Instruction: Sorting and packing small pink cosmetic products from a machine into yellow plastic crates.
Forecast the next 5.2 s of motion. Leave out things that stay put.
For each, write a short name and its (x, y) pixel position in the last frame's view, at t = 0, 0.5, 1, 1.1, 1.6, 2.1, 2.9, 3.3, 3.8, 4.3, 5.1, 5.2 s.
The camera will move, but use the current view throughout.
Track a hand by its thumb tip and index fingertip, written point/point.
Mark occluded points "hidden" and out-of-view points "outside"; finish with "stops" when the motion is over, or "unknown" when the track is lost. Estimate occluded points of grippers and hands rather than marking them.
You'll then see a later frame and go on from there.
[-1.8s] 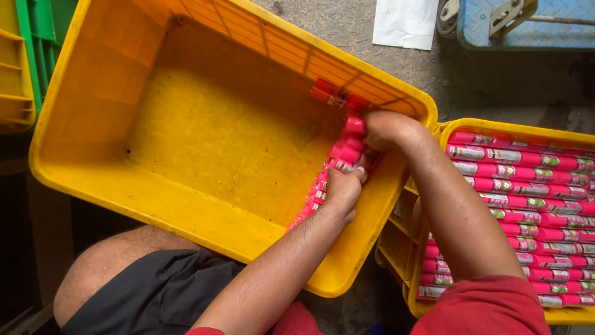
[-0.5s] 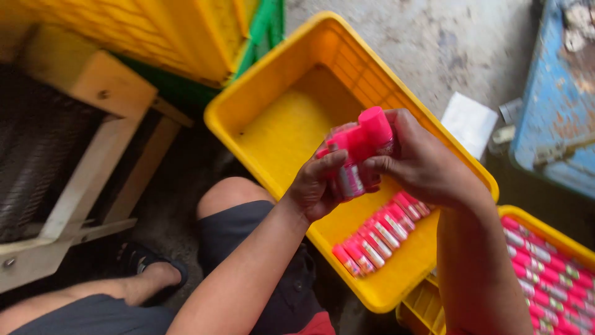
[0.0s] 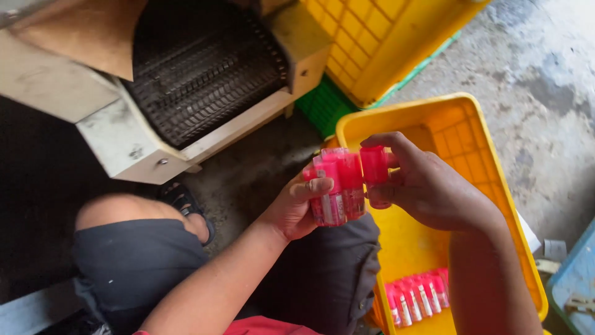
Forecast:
bunch of pink cosmetic bottles: (335, 186) (231, 167) (217, 160) (213, 158) (199, 160) (214, 165) (213, 167) (233, 169) (201, 167) hidden hidden hidden
pink cosmetic bottle: (376, 173) (210, 61) (170, 52) (164, 45) (164, 45) hidden hidden hidden hidden hidden hidden hidden
pink cosmetic bottle: hidden hidden hidden hidden (200, 140) (150, 66) (117, 19) hidden hidden hidden hidden hidden
pink cosmetic bottle: hidden hidden hidden hidden hidden hidden (194, 106) (185, 55) (161, 21) hidden hidden hidden
pink cosmetic bottle: hidden hidden hidden hidden hidden hidden (220, 156) (238, 163) (208, 148) (198, 67) (160, 51) (160, 51)
pink cosmetic bottle: hidden hidden hidden hidden hidden hidden (219, 181) (232, 185) (208, 174) (238, 173) (225, 155) (220, 157)
left hand: (328, 186)/(346, 159) (217, 168)/(234, 144) (199, 159)/(222, 140) (194, 157)/(215, 131) (181, 155)/(202, 127) (197, 155)/(219, 134) (205, 159)/(220, 134) (229, 168)/(241, 151) (210, 159)/(211, 138) (228, 174)/(235, 150) (237, 163)/(219, 142) (236, 162)/(220, 148)
right hand: (376, 197)/(369, 151) (229, 84)/(224, 54) (200, 66)/(177, 41) (198, 83)/(190, 61) (219, 159)/(206, 106) (167, 66)/(154, 58) (203, 119)/(214, 103) (210, 61)/(186, 41) (212, 168)/(208, 122) (213, 80)/(206, 66) (222, 173)/(231, 144) (229, 184)/(230, 146)

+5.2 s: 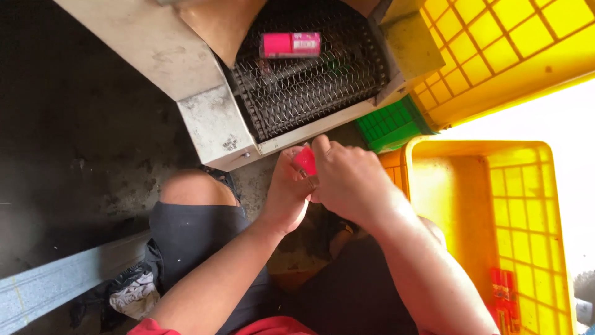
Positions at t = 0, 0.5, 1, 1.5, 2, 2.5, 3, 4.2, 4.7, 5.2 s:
pink cosmetic bottle: (307, 164) (322, 71) (351, 37) hidden hidden hidden hidden hidden hidden hidden
bunch of pink cosmetic bottles: hidden hidden hidden (511, 313) (449, 289) (448, 290) (465, 300) (478, 218) (297, 172) (268, 156)
pink cosmetic bottle: hidden hidden hidden hidden hidden hidden hidden (590, 243) (304, 62) (246, 20)
pink cosmetic bottle: hidden hidden hidden hidden hidden hidden hidden hidden (322, 173) (300, 156)
left hand: (327, 174)/(308, 154) (338, 183)/(320, 158) (357, 189)/(356, 164) (498, 296)/(481, 274) (446, 305)/(412, 283) (437, 304)/(415, 281) (462, 312)/(430, 276) (430, 233)/(438, 177) (303, 193)/(315, 142) (280, 182)/(301, 147)
right hand: (318, 196)/(329, 159) (338, 87)/(338, 64) (509, 208)/(515, 192) (488, 306)/(492, 298) (426, 289)/(441, 274) (428, 302)/(425, 283) (439, 305)/(433, 298) (487, 243)/(496, 192) (330, 95)/(316, 58) (305, 61)/(284, 6)

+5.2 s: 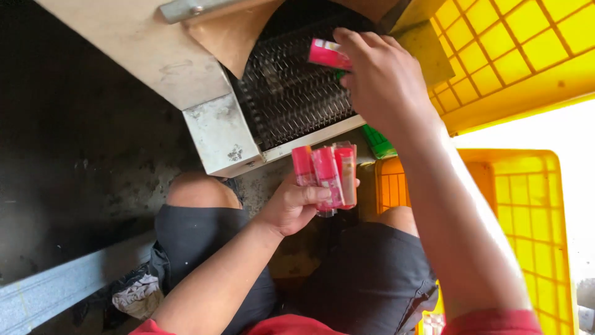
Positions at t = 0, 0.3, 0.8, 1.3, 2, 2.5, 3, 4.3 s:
bunch of pink cosmetic bottles: (325, 177) (323, 175) (318, 176) (334, 193) (334, 184) (335, 190) (330, 187) hidden
pink cosmetic bottle: (333, 55) (341, 30) (341, 30) hidden hidden hidden hidden hidden
pink cosmetic bottle: (346, 175) (345, 172) (355, 162) (304, 80) (294, 27) hidden hidden hidden
pink cosmetic bottle: hidden hidden hidden hidden (348, 182) (329, 64) (327, 28) hidden
pink cosmetic bottle: hidden hidden hidden hidden hidden (345, 194) (343, 190) (308, 42)
pink cosmetic bottle: hidden hidden hidden (320, 181) (324, 182) (320, 182) (318, 179) (336, 175)
left hand: (324, 198)/(342, 164) (322, 195)/(340, 160) (330, 196)/(327, 160) (349, 214)/(348, 186) (360, 213)/(343, 164) (352, 212)/(342, 164) (351, 206)/(338, 169) (340, 183)/(339, 161)
right hand: (352, 82)/(339, 30) (346, 190)/(351, 135) (342, 189)/(352, 159) (316, 93)/(311, 73) (341, 201)/(348, 188) (333, 81)/(336, 58) (340, 228)/(355, 185) (338, 206)/(343, 159)

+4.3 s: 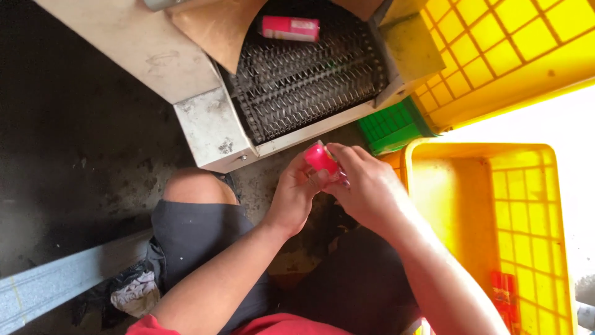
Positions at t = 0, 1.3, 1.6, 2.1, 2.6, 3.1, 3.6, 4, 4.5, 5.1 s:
bunch of pink cosmetic bottles: hidden (451, 298) (451, 298) (451, 298) (450, 290) (453, 289) (457, 290) (460, 290) (462, 293) (505, 295)
left hand: (328, 170)/(327, 149) (487, 264)/(494, 241) (492, 322)/(470, 296) (420, 296)/(418, 276) (428, 298)/(423, 275) (445, 296)/(428, 271) (456, 296)/(437, 280) (455, 295)/(441, 287) (464, 296)/(457, 294) (522, 303)/(505, 290)
right hand: (327, 193)/(330, 146) (513, 328)/(516, 315) (501, 291)/(506, 286) (452, 272)/(461, 271) (470, 295)/(467, 284) (463, 295)/(462, 277) (462, 296)/(463, 280) (466, 296)/(466, 282) (462, 297)/(456, 285) (508, 305)/(501, 283)

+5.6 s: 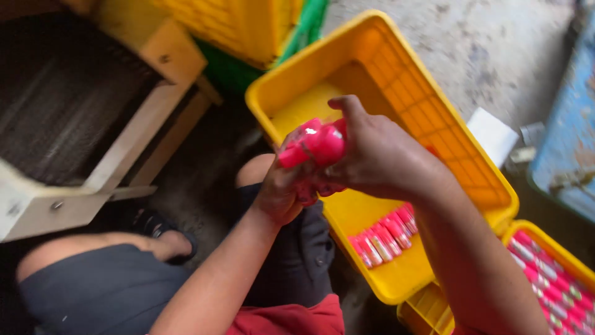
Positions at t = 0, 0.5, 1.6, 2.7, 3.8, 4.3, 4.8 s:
bunch of pink cosmetic bottles: (314, 156) (77, 265) (90, 271) (80, 270) (83, 271) (80, 272) (33, 285)
pink cosmetic bottle: hidden hidden (179, 235) outside hidden hidden hidden
pink cosmetic bottle: hidden (188, 209) (208, 221) outside outside outside hidden
left hand: (317, 152)/(330, 127) (125, 247)/(142, 209) (153, 258)/(154, 218) (134, 255)/(148, 222) (134, 252)/(147, 222) (140, 253)/(149, 224) (106, 262)/(114, 219)
right hand: (326, 178)/(339, 106) (168, 251)/(161, 201) (182, 252)/(181, 201) outside outside (142, 282)/(159, 213) (138, 263)/(154, 221)

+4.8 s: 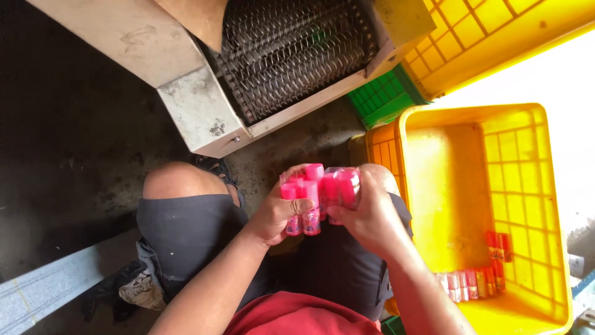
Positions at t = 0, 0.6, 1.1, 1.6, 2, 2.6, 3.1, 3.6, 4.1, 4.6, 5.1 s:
bunch of pink cosmetic bottles: (303, 200) (299, 180) (296, 180) (295, 177) (291, 175) (296, 180) (294, 178) (287, 175) (292, 177) (290, 172) (286, 175)
pink cosmetic bottle: (331, 194) (320, 53) (282, 14) outside hidden hidden hidden hidden hidden hidden hidden
pink cosmetic bottle: (349, 190) (336, 42) (300, 6) (264, 56) (257, 38) (257, 38) hidden hidden hidden hidden hidden
pink cosmetic bottle: hidden (311, 166) (310, 167) (309, 164) (309, 161) (330, 111) (288, 20) hidden hidden hidden hidden
pink cosmetic bottle: hidden hidden hidden hidden hidden hidden hidden (306, 165) (278, 31) outside hidden
left hand: (317, 203)/(313, 164) (300, 182)/(309, 155) (292, 182)/(311, 155) (289, 178)/(309, 155) (282, 175)/(302, 152) (305, 174)/(299, 154) (301, 179)/(297, 154) (300, 172)/(294, 150) (297, 178)/(293, 136) (308, 167)/(296, 146) (306, 163)/(296, 154)
right hand: (321, 214)/(341, 183) (329, 57)/(353, 51) (315, 47)/(322, 4) (289, 63)/(271, 44) (320, 121)/(321, 104) (325, 132)/(322, 81) (313, 35)/outside (313, 191)/(310, 150) (301, 39)/(285, 18) (307, 198)/(315, 154) (305, 191)/(306, 159)

